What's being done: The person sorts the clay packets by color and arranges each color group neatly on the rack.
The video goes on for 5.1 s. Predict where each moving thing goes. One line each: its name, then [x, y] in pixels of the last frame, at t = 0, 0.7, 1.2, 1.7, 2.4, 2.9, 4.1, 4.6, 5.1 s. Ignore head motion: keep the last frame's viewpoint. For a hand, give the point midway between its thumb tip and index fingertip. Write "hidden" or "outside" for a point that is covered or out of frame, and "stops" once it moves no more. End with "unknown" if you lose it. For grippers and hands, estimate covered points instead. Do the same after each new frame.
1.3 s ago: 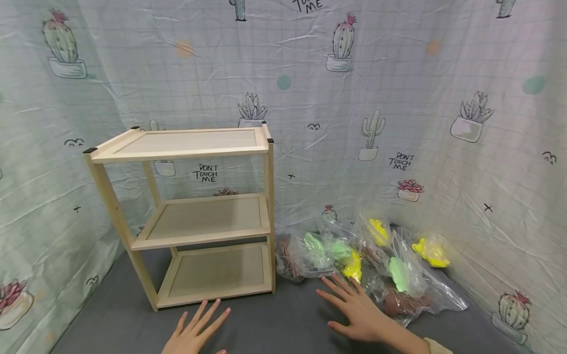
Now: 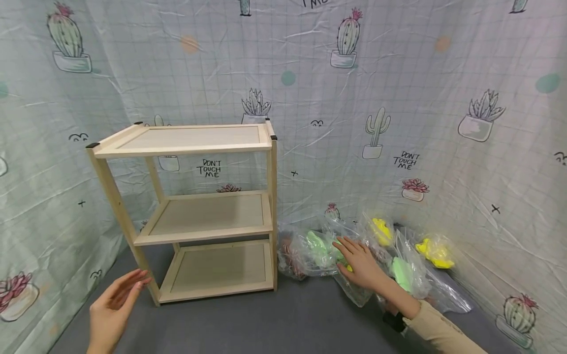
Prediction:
green clay in clear bag: [316, 247] [316, 247] [316, 247] [316, 248] [315, 247] [313, 246] [328, 191] [334, 154] [304, 100]
left hand: [138, 278] [133, 261] [139, 261] stops
right hand: [333, 255] [329, 243] [318, 250] [315, 258] [315, 257] [315, 255] [332, 191] [339, 151] [308, 94]

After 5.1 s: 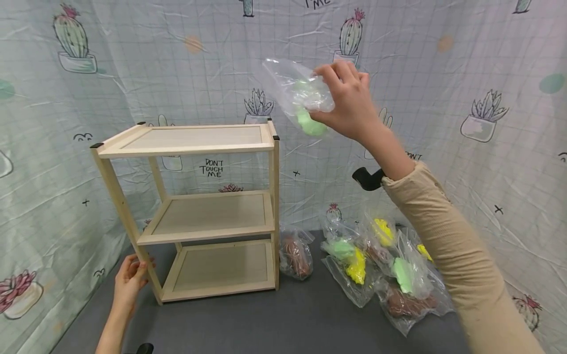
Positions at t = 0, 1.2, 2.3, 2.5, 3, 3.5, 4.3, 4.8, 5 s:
green clay in clear bag: [306, 100] [239, 125] [213, 123] [196, 123] [159, 124] [144, 123] [148, 121] stops
right hand: [310, 94] [242, 130] [209, 145] [191, 147] [155, 149] [146, 149] [181, 166] [242, 191] [272, 203]

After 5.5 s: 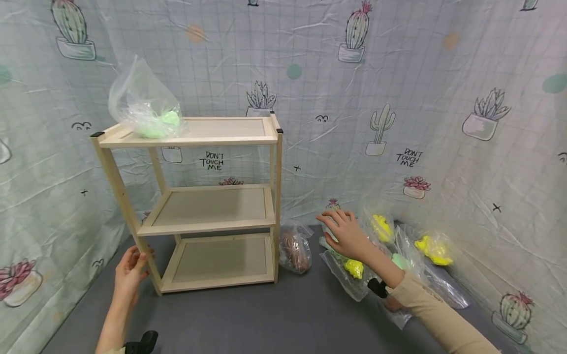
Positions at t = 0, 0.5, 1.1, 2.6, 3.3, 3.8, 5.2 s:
green clay in clear bag: [330, 239] [330, 239] [339, 243] [334, 241] [331, 230] [334, 205] [316, 117]
right hand: [318, 226] [333, 242] [338, 250] [341, 252] [340, 241] [341, 218] [326, 132]

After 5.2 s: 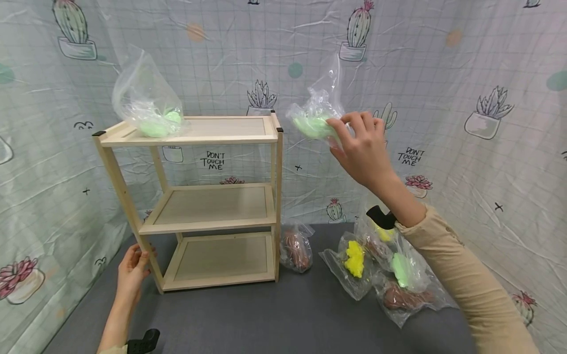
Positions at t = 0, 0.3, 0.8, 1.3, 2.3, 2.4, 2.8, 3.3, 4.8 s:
green clay in clear bag: [316, 117] [289, 108] [250, 114] [247, 116] [222, 114] [216, 114] [207, 113] stops
right hand: [327, 131] [299, 120] [257, 126] [259, 134] [221, 141] [217, 141] [208, 142] [233, 153] [408, 234]

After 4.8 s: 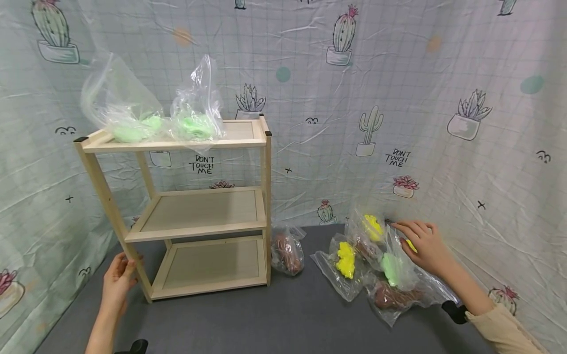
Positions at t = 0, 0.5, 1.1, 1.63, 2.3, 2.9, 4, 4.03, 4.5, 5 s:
green clay in clear bag: [394, 268] [394, 268] [393, 268] [391, 271] [394, 270] [388, 263] [367, 199] [366, 195] [350, 155] [302, 94]
right hand: [395, 234] [405, 252] [399, 267] [393, 269] [396, 265] [390, 256] [370, 187] [369, 183] [352, 140] [305, 84]

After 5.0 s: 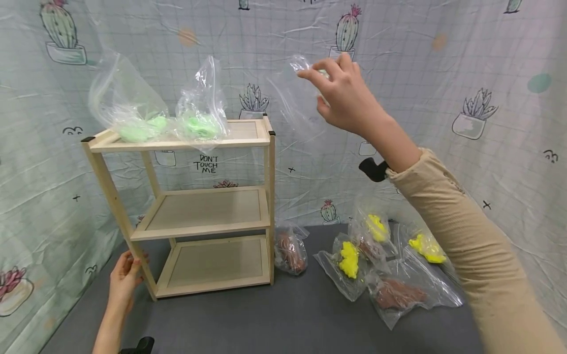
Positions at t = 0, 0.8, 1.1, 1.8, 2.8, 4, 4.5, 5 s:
green clay in clear bag: [306, 93] [238, 101] [246, 114] [247, 118] [236, 122] [246, 126] stops
right hand: [308, 84] [242, 97] [239, 123] [246, 118] [233, 138] [301, 226] [292, 243] [282, 254]

